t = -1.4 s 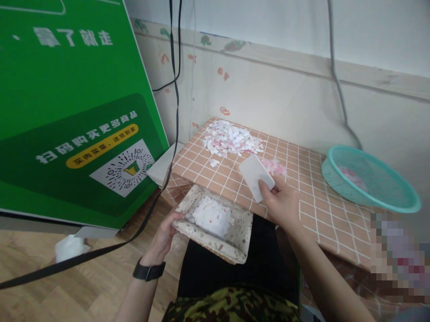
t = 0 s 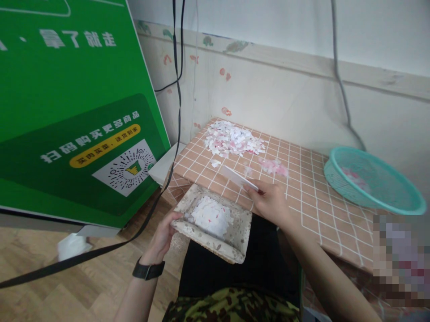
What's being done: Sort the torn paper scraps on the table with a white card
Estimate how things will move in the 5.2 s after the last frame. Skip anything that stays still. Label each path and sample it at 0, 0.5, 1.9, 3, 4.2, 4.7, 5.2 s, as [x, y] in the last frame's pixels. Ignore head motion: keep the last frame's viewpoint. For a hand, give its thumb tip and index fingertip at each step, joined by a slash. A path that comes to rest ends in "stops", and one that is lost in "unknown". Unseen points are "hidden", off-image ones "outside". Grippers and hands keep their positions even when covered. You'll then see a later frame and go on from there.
white card: [239, 179] [239, 182] [241, 164] [234, 162] [228, 163] stops
small bunch of white paper scraps: [216, 163] [216, 163] [215, 168] [215, 169] [213, 172] stops
right hand: [249, 186]/[244, 184] [248, 188]/[240, 183] [249, 165]/[249, 168] [242, 163]/[241, 165] [236, 164]/[239, 169] stops

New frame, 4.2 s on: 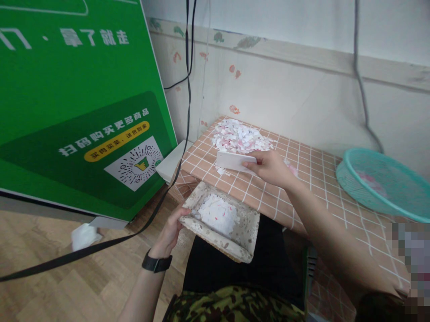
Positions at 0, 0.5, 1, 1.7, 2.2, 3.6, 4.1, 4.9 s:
white card: [236, 162] [235, 162] [237, 164] [234, 164] [240, 163] [259, 171] [247, 176] [232, 174]
right hand: [245, 163]/[247, 168] [245, 164]/[247, 168] [244, 163]/[248, 168] [242, 163]/[247, 168] [252, 166]/[255, 171] [269, 174]/[263, 174] [257, 180]/[256, 183] [244, 176]/[246, 183]

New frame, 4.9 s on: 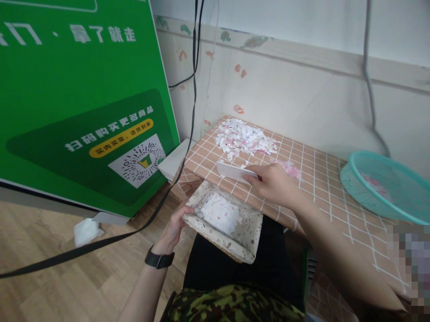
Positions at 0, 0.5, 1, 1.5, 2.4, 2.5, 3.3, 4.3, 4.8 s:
white card: [236, 174] [238, 175] [242, 175] [243, 174] [237, 179] [236, 179] [245, 168] [246, 186] [263, 165]
small bunch of white paper scraps: hidden hidden [227, 178] [228, 177] hidden hidden [229, 177] [238, 174] [244, 176]
right hand: [248, 176]/[250, 183] [251, 179]/[248, 183] [254, 178]/[251, 180] [257, 179]/[251, 180] [253, 190]/[247, 186] [251, 189]/[244, 186] [260, 172]/[252, 171] [263, 202]/[253, 193] [271, 170]/[270, 175]

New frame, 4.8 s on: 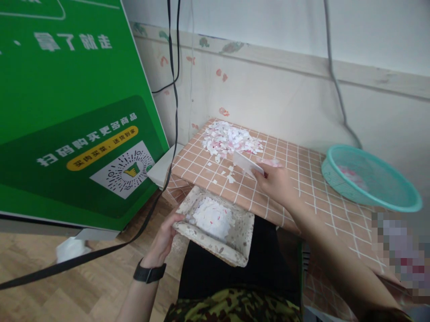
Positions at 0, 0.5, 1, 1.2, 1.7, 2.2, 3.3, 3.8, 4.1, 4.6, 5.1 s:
white card: [248, 165] [252, 171] [251, 174] [253, 172] [251, 168] [245, 175] [206, 197] [249, 185] [245, 200] [235, 192] [238, 171]
small bunch of white paper scraps: [230, 178] [230, 178] [230, 178] [230, 178] [230, 178] [229, 177] [230, 183] [229, 183] [220, 201] hidden hidden
right hand: [256, 170]/[256, 175] [260, 175]/[260, 179] [260, 178]/[260, 184] [261, 175]/[264, 183] [259, 171]/[261, 178] [255, 180]/[253, 186] [224, 213]/[212, 203] [260, 195]/[253, 187] [256, 207]/[245, 201] [245, 200]/[236, 195] [249, 179]/[244, 174]

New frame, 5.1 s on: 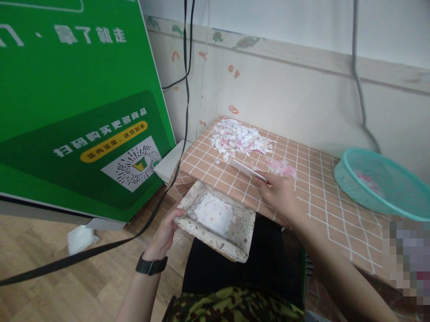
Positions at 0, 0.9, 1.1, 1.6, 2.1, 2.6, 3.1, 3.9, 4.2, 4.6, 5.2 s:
white card: [248, 171] [230, 174] [240, 180] [219, 182] [275, 167] [239, 162] [273, 167] [241, 143] [239, 141] [244, 140] [247, 138]
speckled rectangular tray: [216, 221] [215, 220] [215, 220] [215, 221] [218, 222] [242, 243] [251, 250] [249, 245] [241, 235] [245, 236] [247, 235]
left hand: [185, 209]/[189, 206] [184, 209]/[188, 206] [184, 209]/[188, 206] [187, 211]/[189, 209] [188, 211]/[191, 209] [214, 222]/[219, 214] [221, 228]/[227, 218] [213, 234]/[220, 212] [207, 229]/[212, 209] [211, 224]/[216, 206] [214, 220]/[220, 205]
right hand: [259, 179]/[253, 173] [246, 180]/[233, 175] [255, 186]/[244, 180] [230, 198]/[221, 187] [280, 182]/[275, 172] [246, 178]/[241, 168] [279, 181]/[275, 175] [253, 141]/[254, 146] [251, 139]/[250, 144] [254, 137]/[255, 143] [255, 136]/[254, 142]

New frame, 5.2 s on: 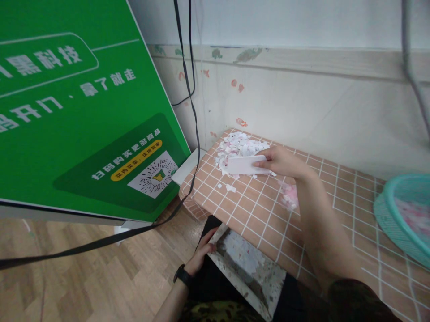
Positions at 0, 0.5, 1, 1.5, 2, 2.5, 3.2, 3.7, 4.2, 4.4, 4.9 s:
white card: [247, 165] [246, 173] [231, 174] [236, 175] [238, 175] [238, 174] [237, 175] [233, 174] [233, 174] [228, 174] [231, 177]
right hand: [256, 164]/[256, 168] [254, 172]/[253, 173] [240, 174]/[238, 174] [245, 174]/[243, 175] [245, 174]/[245, 175] [245, 174]/[244, 174] [244, 174]/[243, 175] [240, 174]/[241, 177] [241, 173]/[239, 174] [236, 174]/[233, 176] [239, 176]/[236, 177]

